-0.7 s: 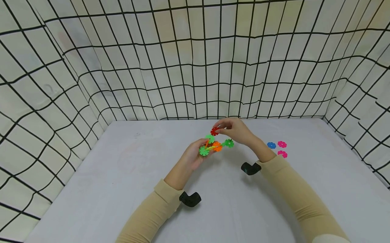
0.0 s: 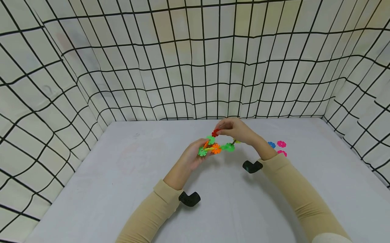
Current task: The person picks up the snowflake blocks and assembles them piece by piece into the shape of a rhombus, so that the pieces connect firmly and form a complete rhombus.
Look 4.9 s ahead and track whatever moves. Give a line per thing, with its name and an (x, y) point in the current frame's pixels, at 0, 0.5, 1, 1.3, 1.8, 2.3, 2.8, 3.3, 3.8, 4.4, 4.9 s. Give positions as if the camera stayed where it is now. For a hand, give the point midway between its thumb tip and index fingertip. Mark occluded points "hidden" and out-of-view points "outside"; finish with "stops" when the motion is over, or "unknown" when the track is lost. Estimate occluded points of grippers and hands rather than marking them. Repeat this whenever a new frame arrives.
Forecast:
red snowflake block: (215, 133) (216, 136) (215, 137) (215, 139) (215, 138) (210, 134) stops
right hand: (208, 132) (211, 136) (209, 138) (209, 140) (213, 134) (232, 126) (252, 131) (261, 139) (263, 144) (263, 144) (262, 141)

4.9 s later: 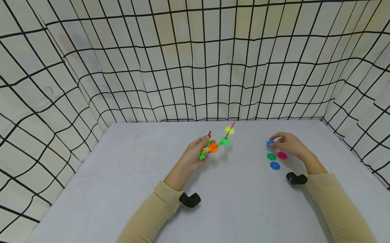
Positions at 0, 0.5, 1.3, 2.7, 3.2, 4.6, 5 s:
blue snowflake block: (271, 144) (262, 134) (237, 122) (215, 131) (214, 132) (206, 130) (205, 129)
right hand: (262, 142) (254, 132) (230, 120) (208, 128) (207, 129) (228, 122) (249, 122)

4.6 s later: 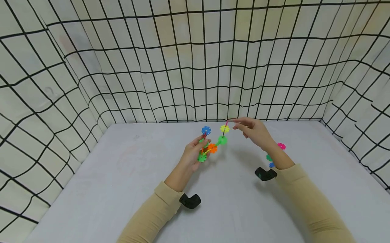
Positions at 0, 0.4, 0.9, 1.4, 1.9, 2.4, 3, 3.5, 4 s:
pink snowflake block: (281, 146) (281, 146) (281, 146) (281, 146) (281, 145) (279, 144) (273, 131) (255, 120) (235, 120)
right hand: (227, 123) (249, 122) (268, 129) (276, 140) (275, 146) (274, 145) (266, 129) (250, 119) (229, 119)

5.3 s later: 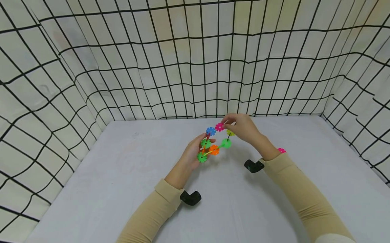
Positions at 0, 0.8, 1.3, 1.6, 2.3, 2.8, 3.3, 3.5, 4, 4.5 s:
pink snowflake block: (219, 127) (219, 130) (218, 134) (218, 133) (218, 133) (217, 131) (209, 126) stops
right hand: (215, 125) (214, 130) (213, 133) (213, 133) (213, 133) (219, 128) (242, 127) (250, 134) (259, 144) (262, 152)

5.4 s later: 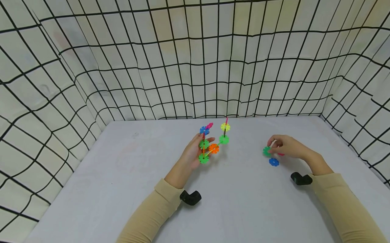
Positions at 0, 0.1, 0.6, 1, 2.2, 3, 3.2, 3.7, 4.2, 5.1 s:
blue snowflake block: (204, 130) (204, 130) (205, 131) (205, 132) (207, 133) (204, 137) (203, 137) (204, 138) (204, 138) (202, 134)
pink snowflake block: (210, 126) (210, 126) (210, 127) (209, 128) (211, 128) (209, 132) (209, 132) (210, 134) (210, 134) (206, 129)
dark green snowflake block: (268, 151) (266, 149) (254, 133) (239, 123) (218, 123) (214, 127) (214, 128) (215, 129) (215, 129) (210, 124)
right hand: (259, 149) (258, 148) (248, 132) (233, 122) (212, 122) (208, 125) (208, 126) (208, 126) (208, 127) (219, 115)

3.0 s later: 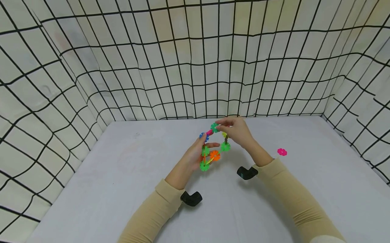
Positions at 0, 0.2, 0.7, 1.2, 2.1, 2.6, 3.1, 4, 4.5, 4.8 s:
multicolored snowflake block assembly: (215, 153) (214, 154) (215, 155) (214, 155) (215, 148) (212, 143) (207, 140) (206, 140) (208, 141) (211, 142)
red snowflake block: (205, 144) hidden hidden hidden (202, 142) (198, 139) (194, 138) (193, 138) (197, 138) (199, 139)
blue snowflake block: (204, 137) (204, 137) (204, 138) (205, 139) (202, 134) (196, 132) (192, 131) (190, 130) (194, 130) (197, 132)
pink snowflake block: (210, 132) (210, 133) (210, 134) (211, 134) (207, 129) (201, 126) (195, 125) (194, 125) (197, 125) (200, 127)
dark green snowflake block: (215, 128) (214, 128) (215, 129) (215, 129) (210, 124) (204, 121) (197, 119) (196, 119) (199, 119) (202, 121)
left hand: (202, 133) (202, 134) (203, 135) (203, 136) (199, 129) (193, 129) (188, 126) (188, 126) (191, 127) (194, 128)
right hand: (209, 126) (208, 126) (209, 127) (209, 127) (219, 115) (239, 126) (255, 140) (275, 149) (275, 153) (270, 148)

